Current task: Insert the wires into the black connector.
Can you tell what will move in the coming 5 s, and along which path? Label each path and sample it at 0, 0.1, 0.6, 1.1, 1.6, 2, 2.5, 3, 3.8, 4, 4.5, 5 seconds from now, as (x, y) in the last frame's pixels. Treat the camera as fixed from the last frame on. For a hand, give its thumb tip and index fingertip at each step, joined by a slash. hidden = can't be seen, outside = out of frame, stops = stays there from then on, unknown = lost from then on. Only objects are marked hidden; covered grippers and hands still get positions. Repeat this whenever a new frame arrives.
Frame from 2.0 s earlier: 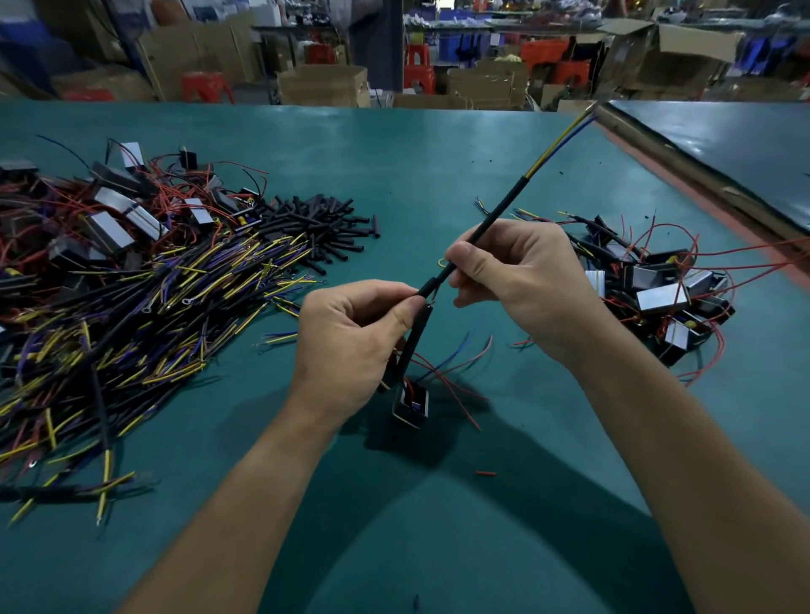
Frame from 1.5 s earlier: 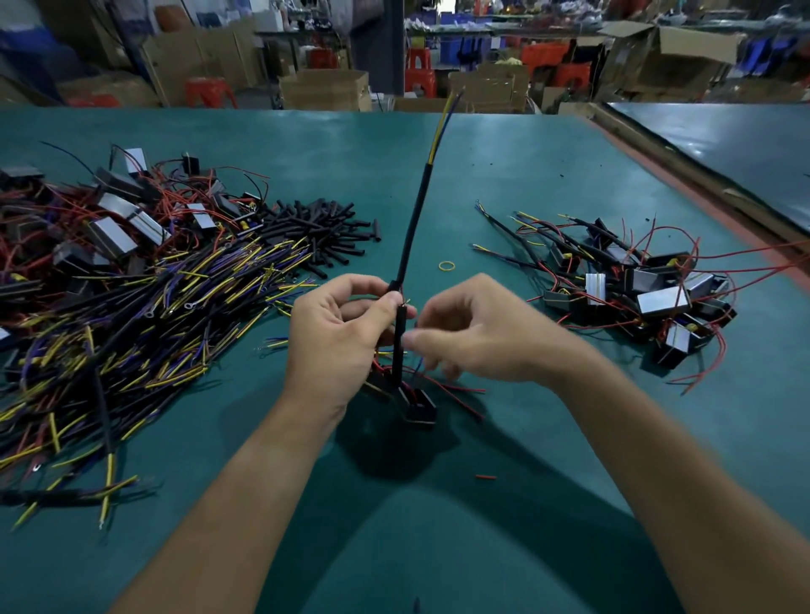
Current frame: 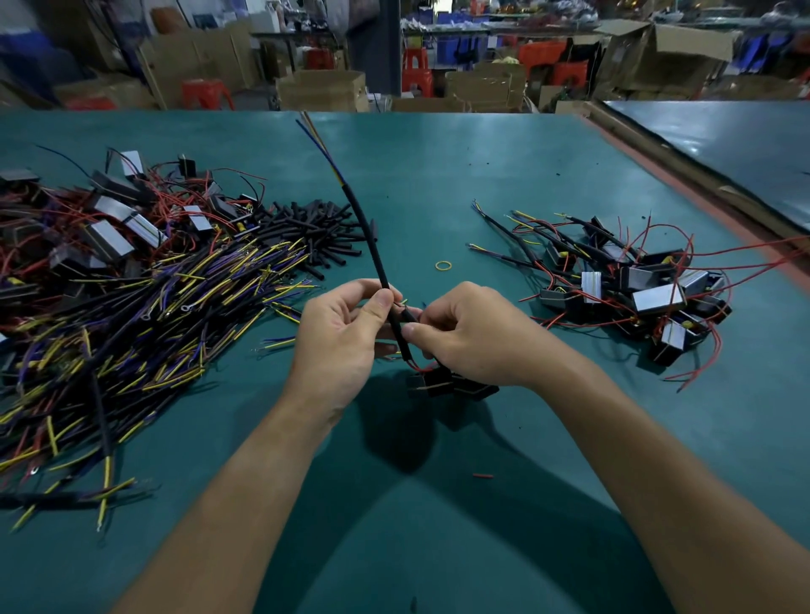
wire harness with long black sleeve and two black modules: (399, 335) (400, 335) (403, 339) (406, 350) (410, 348) (408, 350) (408, 352) (412, 349) (420, 340) (427, 350) (491, 285) (560, 283)
left hand: (387, 292)/(402, 299) (385, 293)/(402, 300) (386, 295)/(405, 307) (403, 319)/(405, 327) (404, 320)/(410, 329) (401, 323)/(409, 335) (392, 318)/(402, 328) (402, 309)/(396, 321) (403, 308)/(400, 306) (403, 310)/(403, 306) (398, 326)/(372, 311) (375, 320)/(374, 296)
right hand: (405, 325)/(448, 354) (405, 325)/(451, 357) (411, 329)/(459, 352) (416, 336)/(469, 349) (417, 335)/(464, 354) (410, 336)/(459, 352) (407, 336)/(454, 356) (408, 333)/(455, 355) (427, 345)/(413, 350) (424, 354)/(428, 362) (481, 257)/(496, 264) (561, 253)/(574, 239)

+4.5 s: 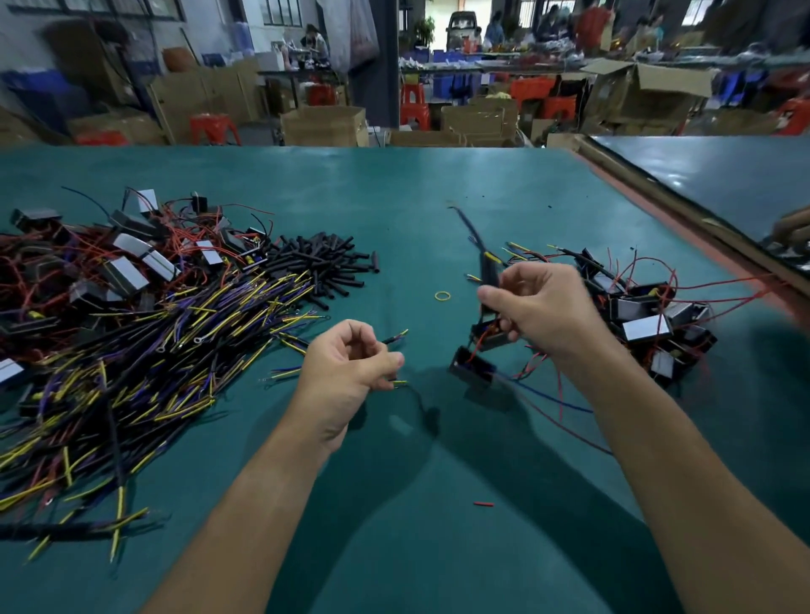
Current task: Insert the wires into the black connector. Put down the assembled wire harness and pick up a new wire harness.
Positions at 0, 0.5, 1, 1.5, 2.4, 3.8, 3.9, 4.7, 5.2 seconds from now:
wire harness with long black sleeve and two black modules: (489, 317) (554, 313) (546, 306) stops
black module with red wires: hidden hidden hidden hidden hidden hidden hidden (272, 167) (369, 379)
left hand: (400, 358)/(376, 344) (379, 352)/(378, 330) (379, 327)/(362, 349) (288, 291)/(252, 254) (177, 278)/(156, 249) (206, 236)/(218, 212) (211, 265)/(230, 245) (253, 153)/(256, 164) (254, 254)/(231, 250)
right hand: (478, 292)/(492, 298) (554, 287)/(565, 274) (403, 383)/(399, 330) (386, 391)/(390, 393) (383, 377)/(387, 388) (385, 378)/(395, 391) (385, 380)/(393, 391) (385, 375)/(389, 384) (386, 363)/(384, 352)

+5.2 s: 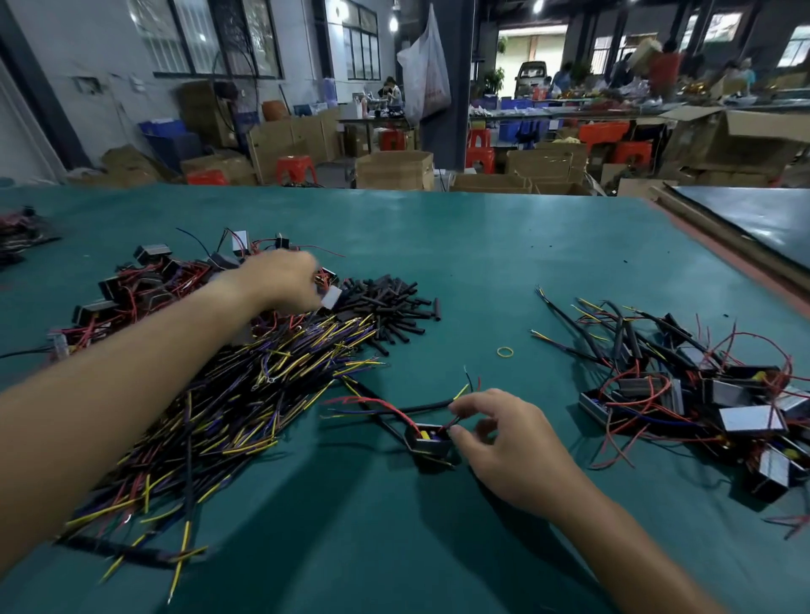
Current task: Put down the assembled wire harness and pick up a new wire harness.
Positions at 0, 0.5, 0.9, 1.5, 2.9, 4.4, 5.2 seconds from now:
black module with red wires: (428, 439) (489, 369) (516, 376) hidden (513, 376) stops
black module with red wires: hidden hidden hidden hidden (270, 177) (425, 494) (467, 438)
left hand: (327, 299)/(307, 293) (278, 290)/(284, 309) (271, 289)/(269, 316) (262, 329)/(263, 329) (241, 173)/(255, 185) (248, 288)/(250, 279) (331, 250)/(354, 244)
right hand: (447, 424)/(444, 411) (451, 418)/(499, 333) (494, 400)/(509, 355) (479, 408)/(482, 394) (470, 417)/(470, 418) (385, 523)/(378, 481) (460, 443)/(434, 429)

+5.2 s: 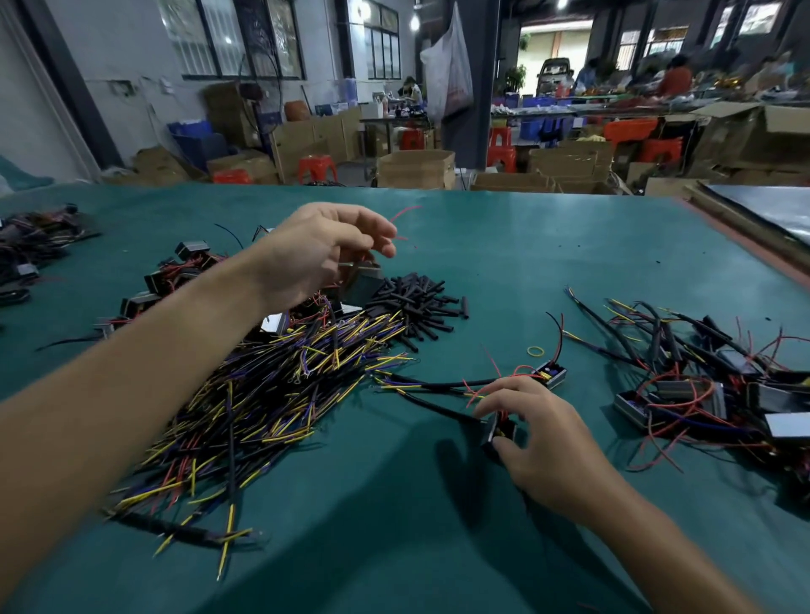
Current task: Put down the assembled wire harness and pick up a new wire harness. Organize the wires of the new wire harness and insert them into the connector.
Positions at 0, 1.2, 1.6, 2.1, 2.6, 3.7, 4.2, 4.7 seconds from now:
black module with red wires: (501, 434) (531, 403) (569, 388) (610, 369) (602, 359) hidden hidden hidden
wire harness with two small circuit boards and red wires: hidden (318, 300) (427, 236) (532, 375) (510, 390) (498, 386) stops
black rectangular casing: hidden hidden (312, 289) (483, 508) (504, 509) stops
left hand: (371, 247)/(395, 241) (297, 223)/(292, 262) (356, 123)/(373, 177) (483, 340)/(500, 356) (496, 381)/(509, 415) (488, 355)/(504, 378) (493, 363)/(488, 372) (507, 385)/(511, 359)
right hand: (494, 440)/(469, 424) (541, 416)/(504, 375) (581, 408)/(557, 366) (602, 376)/(602, 342) (587, 367)/(597, 331) (519, 388)/(513, 393) (539, 385)/(533, 360) (515, 399)/(511, 392)

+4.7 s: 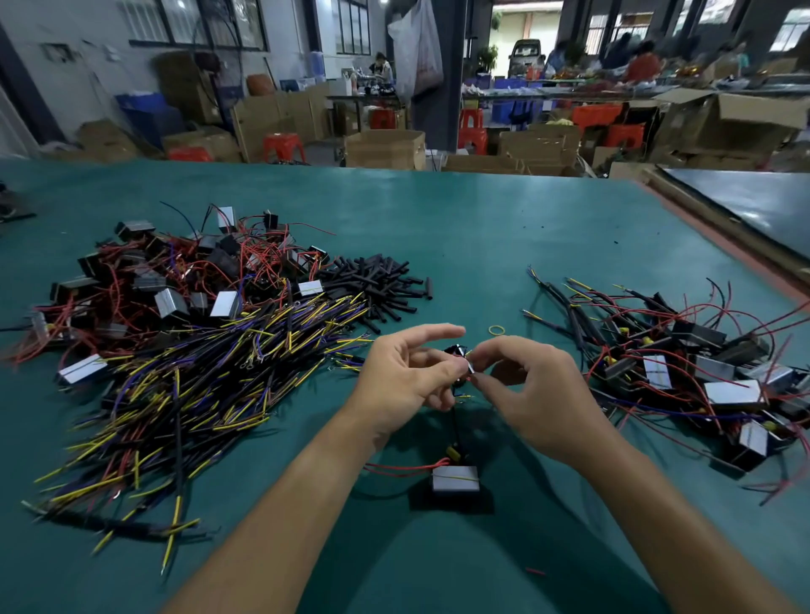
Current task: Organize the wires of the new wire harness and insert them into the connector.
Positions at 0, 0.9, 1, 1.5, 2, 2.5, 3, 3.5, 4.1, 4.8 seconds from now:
wire harness with two small circuit boards and red wires: (459, 363) (461, 404) (464, 406) (484, 424) (479, 404) (470, 403) (463, 418) (472, 416) (473, 427) (477, 420)
black rectangular casing: (456, 481) (456, 481) (456, 481) (456, 481) (456, 481) (507, 370) (638, 320) stops
left hand: (463, 363)/(467, 337) (448, 339)/(452, 337) (453, 340)/(457, 339) (462, 346)/(466, 352) (450, 338)/(451, 342) (432, 333)/(433, 341) (447, 352)/(456, 354) (469, 358)/(470, 365) (376, 317)/(378, 310) (442, 336)/(424, 306)
right hand: (471, 377)/(466, 369) (482, 386)/(470, 381) (482, 383)/(477, 385) (489, 363)/(494, 383) (504, 338)/(511, 352) (494, 388)/(511, 392) (451, 385)/(450, 397) (478, 412)/(462, 399) (460, 383)/(491, 406) (470, 372)/(486, 395)

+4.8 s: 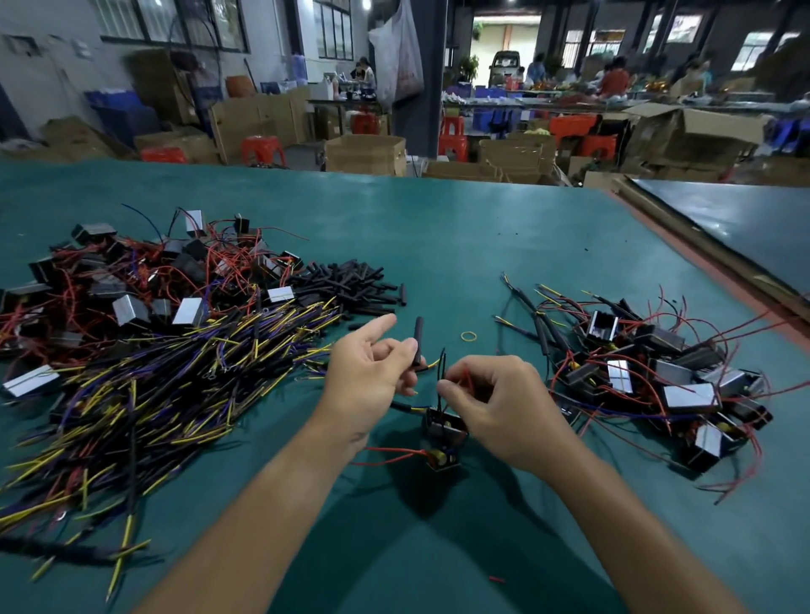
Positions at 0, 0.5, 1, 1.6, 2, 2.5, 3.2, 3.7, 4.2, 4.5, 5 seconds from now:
wire harness with two small circuit boards and red wires: (444, 428) (457, 443) (457, 453) (454, 452) (453, 454) (455, 453) (453, 443) (454, 440) (452, 449) stops
short black sleeve tube: (418, 337) (425, 336) (420, 326) (426, 329) (431, 333) (438, 339) (441, 356) (435, 379) (432, 395) (437, 396) (436, 402)
left hand: (411, 343)/(394, 313) (421, 340)/(431, 334) (418, 335)/(421, 322) (427, 341)/(430, 336) (436, 347)/(436, 346) (435, 355)/(447, 341) (444, 379)/(443, 376) (442, 406)/(433, 398) (446, 434)/(433, 423) (450, 390)/(433, 392) (358, 331)/(344, 328)
right hand: (437, 380)/(453, 403) (460, 394)/(481, 406) (438, 382)/(461, 410) (434, 381)/(453, 411) (431, 381)/(463, 416) (434, 380)/(456, 412) (442, 397)/(454, 417) (455, 374)/(453, 399) (454, 375)/(454, 386) (458, 377)/(463, 387) (447, 397)/(457, 410)

